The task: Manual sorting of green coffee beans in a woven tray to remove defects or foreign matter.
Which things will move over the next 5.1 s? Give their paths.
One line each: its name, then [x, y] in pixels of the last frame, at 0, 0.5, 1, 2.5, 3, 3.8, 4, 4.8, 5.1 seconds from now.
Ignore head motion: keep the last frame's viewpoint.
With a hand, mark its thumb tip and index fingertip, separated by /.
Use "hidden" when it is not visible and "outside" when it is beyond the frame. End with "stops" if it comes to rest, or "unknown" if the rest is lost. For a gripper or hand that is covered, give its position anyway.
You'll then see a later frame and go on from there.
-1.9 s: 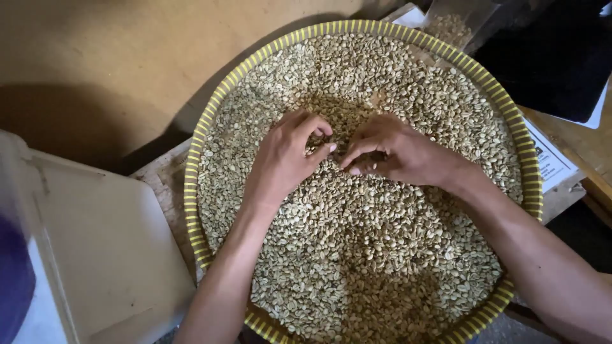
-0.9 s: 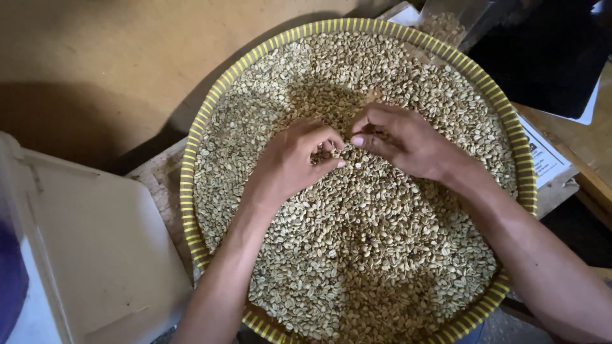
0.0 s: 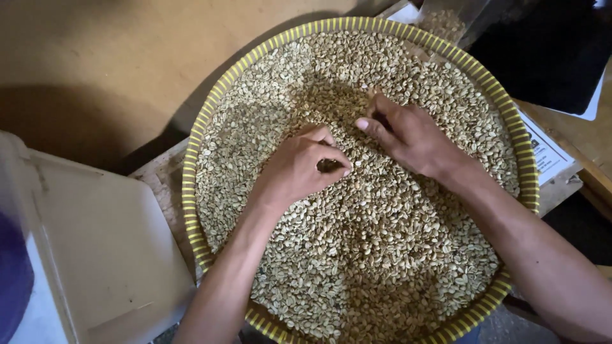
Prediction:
left hand: [341, 173]/[341, 167] [336, 154]/[334, 146] [362, 163]/[370, 157] [345, 173]/[348, 162] [340, 141]/[334, 133] [366, 159]/[368, 145] [371, 164]/[369, 151] [337, 131]/[333, 129] [343, 143]/[335, 136]
right hand: [365, 127]/[370, 127] [364, 128]/[368, 133] [363, 121]/[357, 134] [366, 131]/[351, 131] [355, 130]/[341, 139] [411, 83]/[367, 146] [413, 78]/[390, 146] [407, 88]/[395, 73] [394, 87]/[375, 81]

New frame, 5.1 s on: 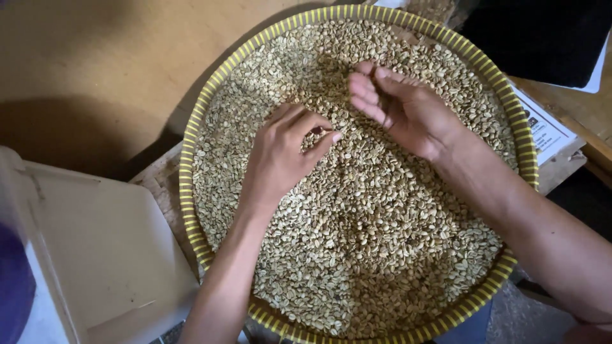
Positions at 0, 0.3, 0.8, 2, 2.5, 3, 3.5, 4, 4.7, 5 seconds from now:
left hand: [334, 133]/[325, 126] [341, 134]/[339, 120] [337, 138]/[339, 124] [324, 152]/[318, 135] [334, 162]/[314, 131] [308, 141]/[305, 125] [306, 144]/[301, 131] [307, 150]/[301, 132] [313, 143]/[311, 127] [314, 145]/[310, 130]
right hand: [381, 70]/[361, 66] [387, 61]/[334, 90] [386, 62]/[321, 104] [356, 110]/[339, 114] [357, 152]/[347, 127] [337, 193]/[324, 176] [318, 218]/[306, 216] [333, 183]/[310, 163] [340, 187]/[326, 180] [340, 197]/[323, 179]

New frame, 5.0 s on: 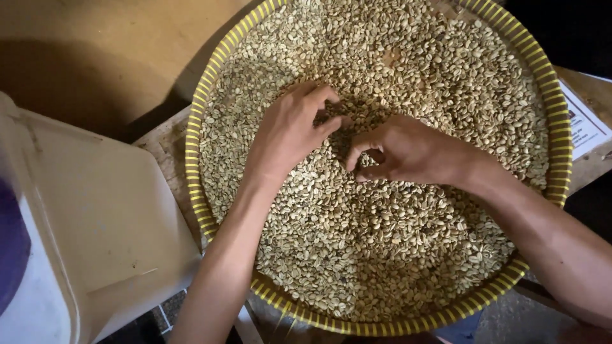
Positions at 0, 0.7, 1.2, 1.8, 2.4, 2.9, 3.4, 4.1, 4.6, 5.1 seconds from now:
left hand: [336, 120]/[333, 103] [366, 185]/[354, 126] [366, 192]/[371, 168] [349, 110]/[346, 109] [360, 117]/[348, 133] [359, 167]/[363, 148] [348, 136]/[349, 123] [349, 156]/[349, 135] [341, 121]/[334, 116] [327, 119]/[330, 111]
right hand: [360, 178]/[343, 157] [373, 125]/[370, 122] [394, 86]/[395, 105] [368, 117]/[370, 125] [370, 126]/[362, 117] [387, 97]/[389, 121] [386, 155]/[364, 142] [385, 144]/[370, 126] [379, 106]/[363, 126] [383, 118]/[348, 129]

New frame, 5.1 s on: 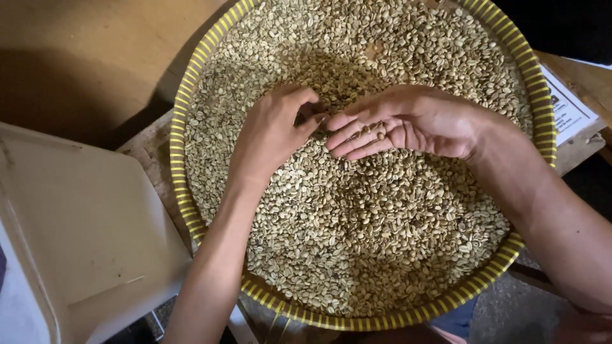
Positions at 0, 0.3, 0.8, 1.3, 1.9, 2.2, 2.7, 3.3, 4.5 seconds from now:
left hand: [311, 115]/[313, 108] [311, 116]/[314, 109] [327, 135]/[324, 119] [334, 140]/[323, 118] [325, 143]/[323, 125] [332, 137]/[328, 115] [320, 122]/[321, 109] [348, 160]/[336, 123] [315, 111]/[314, 106]
right hand: [365, 112]/[331, 125] [365, 115]/[332, 130] [364, 121]/[358, 129] [366, 117]/[355, 102] [363, 146]/[353, 120] [379, 110]/[360, 97] [369, 166]/[352, 143] [360, 115]/[361, 100] [351, 139]/[342, 135]

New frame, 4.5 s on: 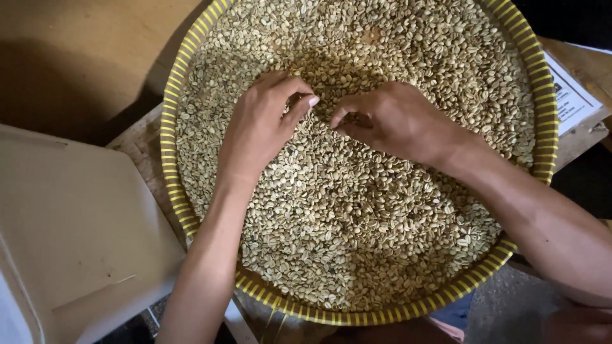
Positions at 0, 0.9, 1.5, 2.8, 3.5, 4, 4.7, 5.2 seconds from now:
left hand: [308, 101]/[307, 96] [319, 112]/[308, 100] [316, 109]/[307, 94] [315, 112]/[307, 94] [311, 110]/[305, 100] [301, 111]/[300, 105] [297, 161]/[296, 150] [301, 155]/[300, 145]
right hand: [345, 130]/[335, 125] [346, 108]/[332, 117] [339, 195]/[328, 185] [351, 146]/[343, 149] [328, 197]/[332, 182] [323, 172]/[313, 176] [323, 185]/[308, 172] [329, 158]/[320, 156]

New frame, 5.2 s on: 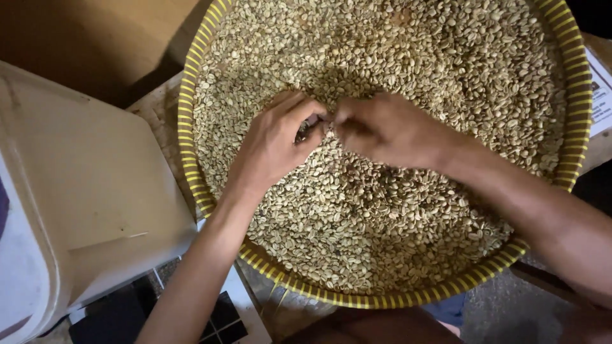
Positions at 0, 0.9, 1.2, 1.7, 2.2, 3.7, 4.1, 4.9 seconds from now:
left hand: [320, 131]/[321, 120] [329, 106]/[340, 88] [332, 114]/[335, 101] [323, 102]/[332, 92] [326, 107]/[332, 96] [316, 110]/[323, 97] stops
right hand: [349, 135]/[340, 132] [366, 99]/[362, 111] [384, 120]/[381, 112] [376, 124]/[358, 125] [376, 138]/[361, 150] [363, 155]/[356, 152] [359, 157]/[337, 150] [361, 138]/[341, 135]

